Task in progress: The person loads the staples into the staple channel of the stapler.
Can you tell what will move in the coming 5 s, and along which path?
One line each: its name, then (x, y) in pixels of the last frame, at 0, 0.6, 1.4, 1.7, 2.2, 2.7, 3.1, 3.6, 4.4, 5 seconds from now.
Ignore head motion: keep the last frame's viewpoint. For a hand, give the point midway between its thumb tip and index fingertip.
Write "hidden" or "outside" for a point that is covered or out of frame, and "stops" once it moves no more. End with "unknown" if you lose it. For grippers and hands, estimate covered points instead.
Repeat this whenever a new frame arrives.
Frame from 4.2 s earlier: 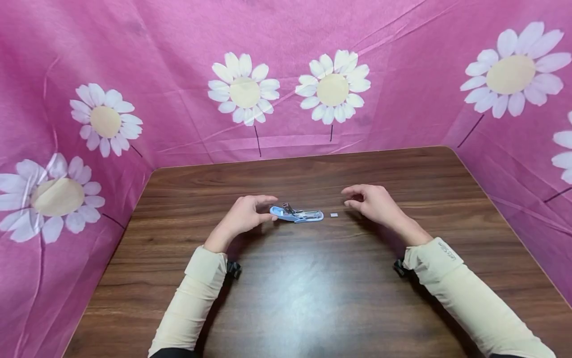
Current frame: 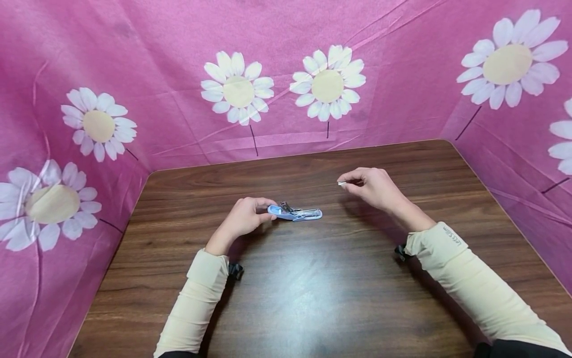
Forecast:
small silver strip of staples: (341, 184) (340, 179) (329, 180) (324, 180) (318, 181) (313, 180) (312, 182) (312, 185) (308, 194) (308, 200)
right hand: (348, 184) (346, 177) (335, 178) (329, 178) (323, 179) (318, 178) (317, 180) (316, 183) (312, 192) (312, 199)

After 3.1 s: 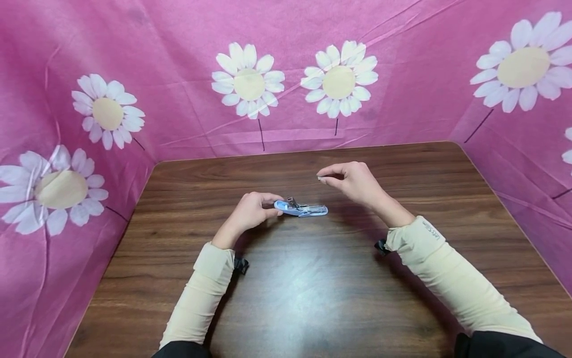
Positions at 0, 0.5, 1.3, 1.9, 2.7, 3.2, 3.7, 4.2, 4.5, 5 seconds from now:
small silver strip of staples: (321, 179) (320, 182) (316, 191) (316, 197) (312, 206) (312, 207) (312, 208) hidden hidden hidden
right hand: (326, 177) (325, 180) (320, 189) (319, 196) (317, 206) (317, 208) (316, 208) (316, 209) (319, 208) (327, 207)

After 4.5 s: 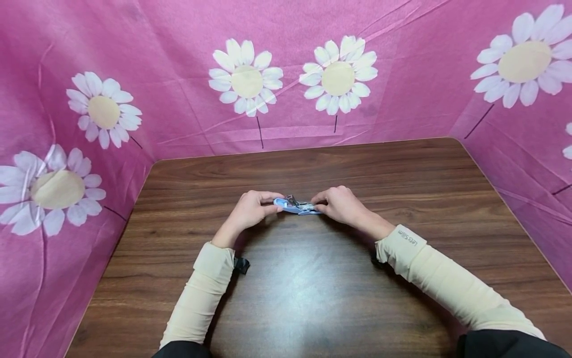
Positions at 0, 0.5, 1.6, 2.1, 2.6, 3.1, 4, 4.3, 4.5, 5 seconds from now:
small light blue stapler: (299, 207) (300, 208) (301, 208) (303, 207) (307, 207) (312, 205) (316, 205) stops
left hand: (289, 204) (289, 204) (290, 205) (294, 203) (304, 198) (316, 198) (324, 205) stops
right hand: (318, 206) (327, 205) stops

